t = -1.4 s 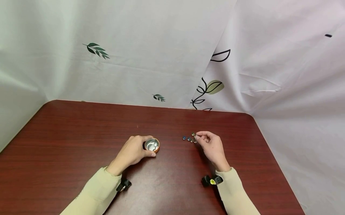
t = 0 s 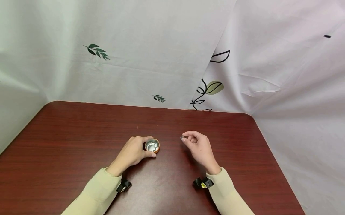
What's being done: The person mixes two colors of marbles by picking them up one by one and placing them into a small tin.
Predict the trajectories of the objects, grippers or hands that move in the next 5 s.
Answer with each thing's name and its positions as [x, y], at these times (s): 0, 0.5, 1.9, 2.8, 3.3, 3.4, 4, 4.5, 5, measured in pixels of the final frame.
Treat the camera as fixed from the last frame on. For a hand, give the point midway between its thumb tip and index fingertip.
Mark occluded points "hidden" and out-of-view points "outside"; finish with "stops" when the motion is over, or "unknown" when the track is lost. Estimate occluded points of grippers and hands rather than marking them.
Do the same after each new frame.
small flat glass marble: [182, 137] [175, 139] [157, 142] [154, 143] [154, 144] [154, 144] [154, 144] [154, 145] hidden
right hand: [180, 139] [172, 142] [155, 145] [150, 146] stops

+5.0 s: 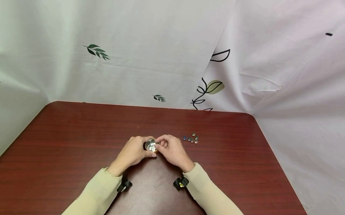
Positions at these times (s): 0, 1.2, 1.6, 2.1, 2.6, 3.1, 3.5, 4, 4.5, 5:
right hand: [152, 145] [161, 144] [166, 144] [174, 144] [181, 143] [187, 144] [192, 144] [194, 143] stops

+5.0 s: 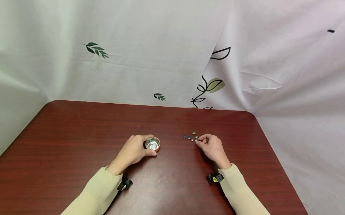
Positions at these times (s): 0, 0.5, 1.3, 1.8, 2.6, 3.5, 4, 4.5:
right hand: [196, 143] [196, 142] [196, 142] [196, 143] [196, 143] [196, 143] [193, 142] [189, 142]

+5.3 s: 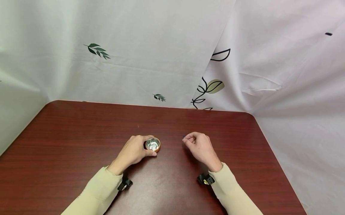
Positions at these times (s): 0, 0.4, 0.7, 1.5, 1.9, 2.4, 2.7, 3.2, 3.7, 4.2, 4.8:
pale shiny glass marble: [183, 140] [178, 140] [173, 140] [161, 142] [158, 142] [155, 143] [154, 143] [154, 143] [155, 144] hidden hidden
right hand: [182, 141] [176, 142] [172, 142] [160, 143] [156, 144] [152, 145] [152, 145] [152, 146] [153, 147] stops

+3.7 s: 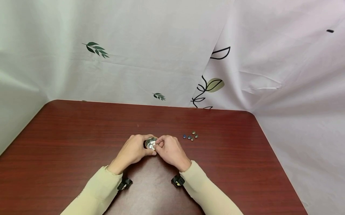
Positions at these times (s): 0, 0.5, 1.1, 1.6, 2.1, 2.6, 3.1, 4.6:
right hand: [153, 146] [153, 146] [155, 145] [157, 145] [160, 144] [166, 143] [169, 143] [188, 141]

